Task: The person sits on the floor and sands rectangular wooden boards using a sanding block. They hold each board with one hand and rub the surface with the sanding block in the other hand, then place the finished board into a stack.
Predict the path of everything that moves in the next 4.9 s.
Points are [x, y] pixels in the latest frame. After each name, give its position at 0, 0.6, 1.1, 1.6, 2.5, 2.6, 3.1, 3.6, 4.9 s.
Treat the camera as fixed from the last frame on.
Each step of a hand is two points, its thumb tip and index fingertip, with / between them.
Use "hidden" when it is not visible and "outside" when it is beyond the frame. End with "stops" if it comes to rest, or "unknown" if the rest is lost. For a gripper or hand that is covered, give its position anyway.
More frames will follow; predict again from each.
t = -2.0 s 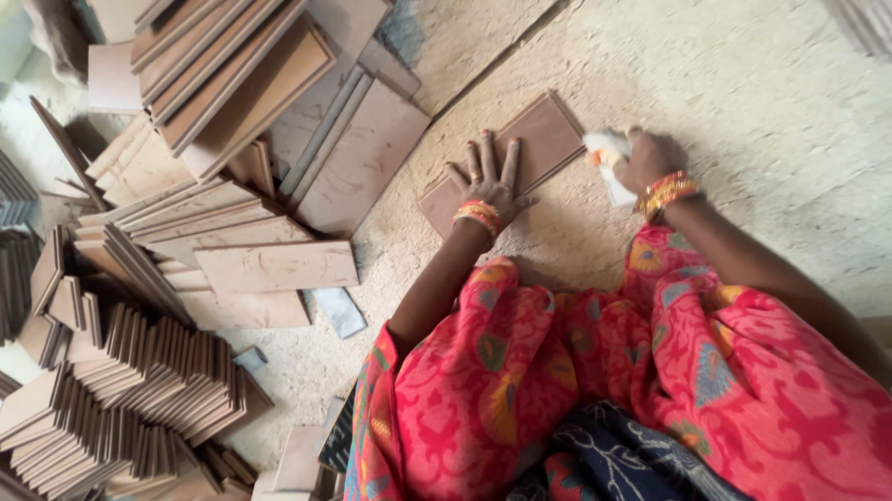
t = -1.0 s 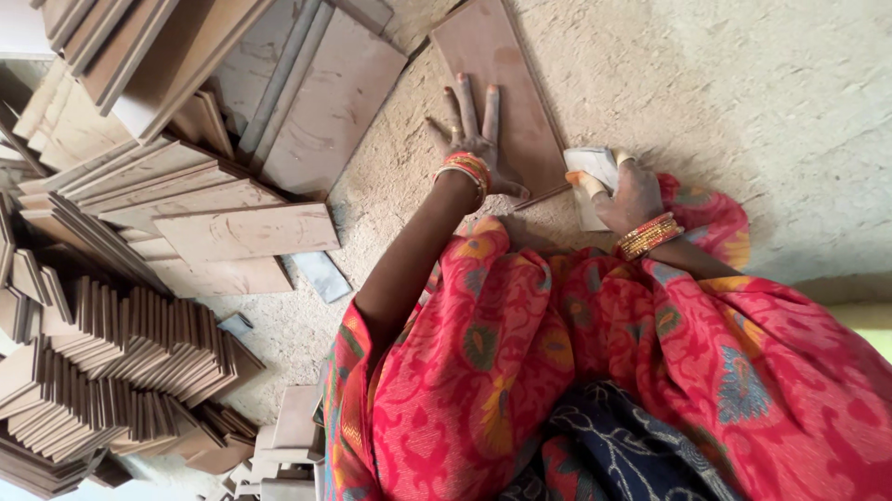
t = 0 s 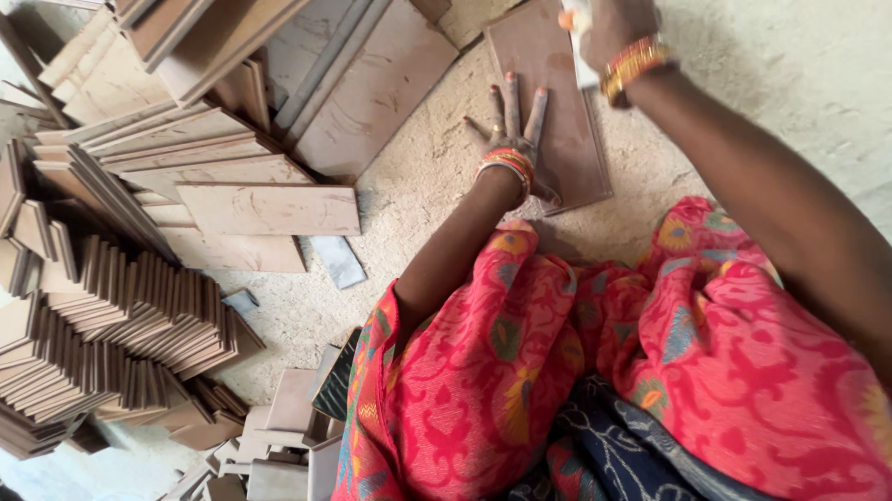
brown rectangular wooden board: [549, 107] [547, 112] [549, 111] [543, 104] [543, 101] [545, 102] [542, 104] [549, 101] [537, 130]
gray-white sanding block: [615, 154] [638, 209] [622, 178] [610, 157] [609, 168] [596, 128] [580, 83] [659, 165] [657, 147]
left hand: [554, 211]/[539, 87] [556, 209]/[539, 87] [557, 211]/[542, 88] [556, 207]/[538, 86] [552, 203]/[534, 82] [552, 203]/[534, 82] [569, 116]/[505, 58] [579, 134]/[572, 38] [590, 158]/[591, 99]

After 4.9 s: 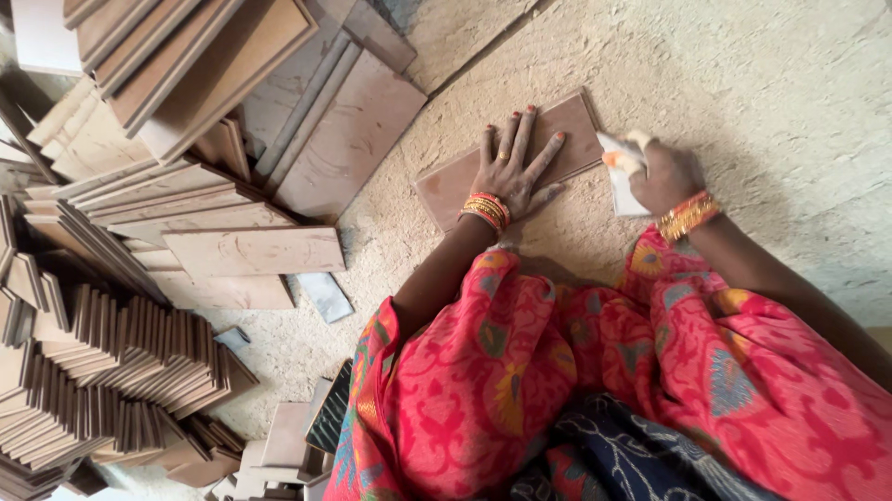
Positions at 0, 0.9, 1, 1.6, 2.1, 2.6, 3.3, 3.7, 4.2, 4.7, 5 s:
brown rectangular wooden board: [510, 163] [508, 170] [507, 172] outside outside outside [572, 57] [572, 78] [574, 48] [547, 70] [560, 64]
gray-white sanding block: [626, 174] [637, 200] [647, 186] outside outside outside [601, 24] [590, 42] [571, 112] [547, 39] [560, 111]
left hand: [563, 187]/[560, 132] [565, 189]/[542, 107] [563, 176]/[545, 116] outside [597, 3]/outside [621, 10]/outside [603, 47]/outside [591, 61]/[568, 20] [595, 62]/[577, 32] [561, 55]/[544, 25] [570, 79]/[550, 70]
right hand: [633, 160]/[623, 133] [618, 202]/[634, 182] [629, 186]/[644, 162] outside outside outside [617, 26]/[601, 18] [602, 55]/[575, 33] [570, 105]/[541, 83] [547, 48]/[546, 53] [565, 109]/[519, 68]

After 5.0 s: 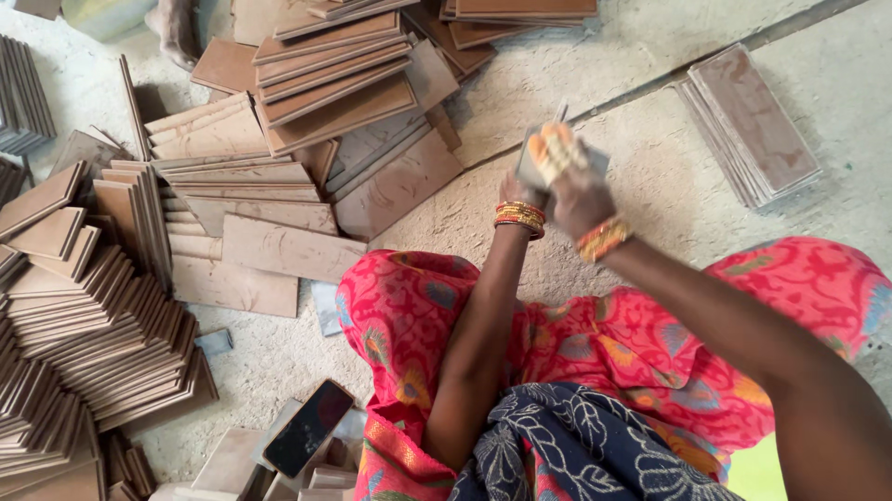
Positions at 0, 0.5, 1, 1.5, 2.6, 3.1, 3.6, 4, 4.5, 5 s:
brown rectangular wooden board: [553, 156] [560, 140] [556, 142] [564, 156] [529, 176] [516, 170] [516, 203] [502, 219] [507, 221] [515, 223]
gray-white sanding block: [560, 160] [613, 100] [589, 149] [604, 109] [554, 118] [556, 134] [494, 212] [550, 193] [501, 222] [494, 234]
left hand: [559, 164]/[546, 160] [562, 160]/[549, 132] [555, 177]/[539, 122] [563, 178]/[549, 131] [503, 182]/[503, 168] [512, 181]/[506, 180] [475, 228]/[469, 226] [469, 242]/[468, 232] [480, 250]/[470, 243] [481, 248]/[475, 240]
right hand: [564, 159]/[541, 131] [621, 112]/[626, 101] [592, 161]/[606, 148] [609, 131]/[626, 108] [536, 132]/[517, 107] [537, 141]/[529, 125] [511, 227]/[484, 192] [550, 193]/[538, 183] [512, 232]/[506, 228] [505, 246]/[495, 234]

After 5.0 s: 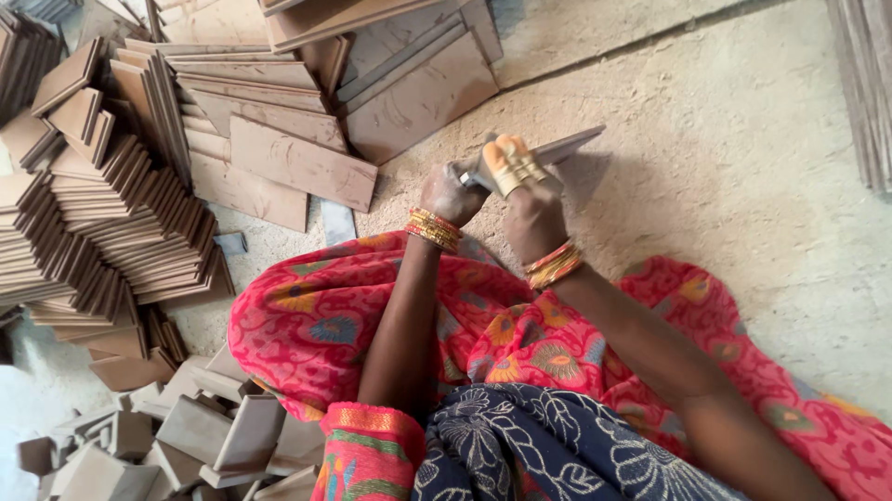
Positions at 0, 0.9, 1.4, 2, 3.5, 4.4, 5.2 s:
brown rectangular wooden board: [541, 156] [526, 172] [549, 203] [550, 181] [519, 166] [532, 163] [502, 183]
gray-white sanding block: [510, 167] [564, 152] [603, 175] [520, 197] [471, 211] [484, 201] [553, 142]
left hand: [494, 181]/[491, 170] [490, 198]/[496, 182] [513, 241]/[537, 216] [494, 219]/[497, 204] [483, 199]/[478, 193] [489, 206]/[482, 191] [460, 197]/[460, 196]
right hand: [521, 182]/[512, 166] [560, 166]/[554, 164] [607, 172]/[596, 154] [527, 211]/[508, 181] [485, 222]/[471, 192] [494, 207]/[479, 188] [568, 162]/[564, 150]

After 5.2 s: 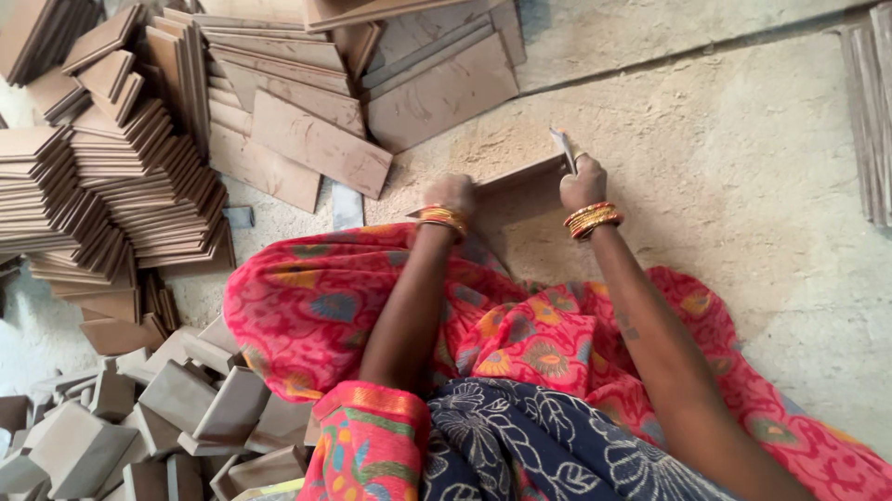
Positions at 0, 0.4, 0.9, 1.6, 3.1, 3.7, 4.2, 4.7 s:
brown rectangular wooden board: [510, 184] [525, 140] [567, 121] [551, 104] [557, 140] [533, 99] [566, 104] [576, 138]
gray-white sanding block: [563, 149] [557, 116] [624, 66] [534, 139] [557, 143] [622, 89] [587, 128] [605, 118]
left hand: [467, 193]/[468, 192] [537, 147]/[534, 141] [574, 133]/[577, 100] [559, 124]/[542, 132] [562, 146]/[554, 133] [543, 121]/[529, 90] [569, 144]/[552, 98] [577, 161]/[566, 121]
right hand: [575, 170]/[573, 158] [562, 148]/[546, 96] [631, 93]/[627, 75] [546, 153]/[521, 110] [559, 156]/[542, 110] [602, 90]/[619, 83] [574, 132]/[585, 110] [597, 127]/[624, 99]

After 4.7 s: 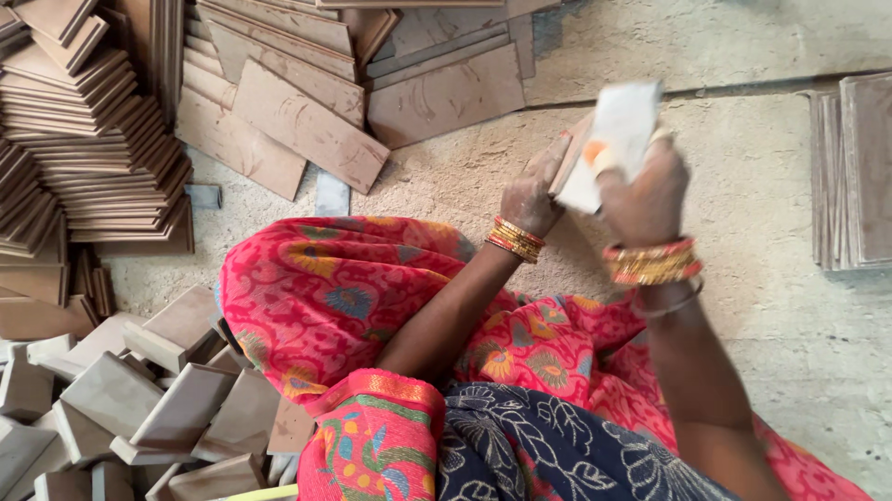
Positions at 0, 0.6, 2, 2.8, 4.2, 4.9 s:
brown rectangular wooden board: [571, 157] [568, 154] [535, 156] [529, 170] [538, 160] [536, 164]
gray-white sanding block: [612, 142] [661, 98] [596, 134] [596, 141] [491, 173] [489, 191]
left hand: [569, 179]/[564, 139] [558, 177]/[557, 150] [512, 178]/[509, 163] [494, 195]/[498, 177] [499, 183]/[492, 173] [494, 203]/[490, 190]
right hand: [604, 150]/[631, 127] [650, 130]/[677, 91] [595, 146]/[592, 148] [606, 167]/[605, 150] [505, 209]/[501, 164] [509, 213]/[497, 184]

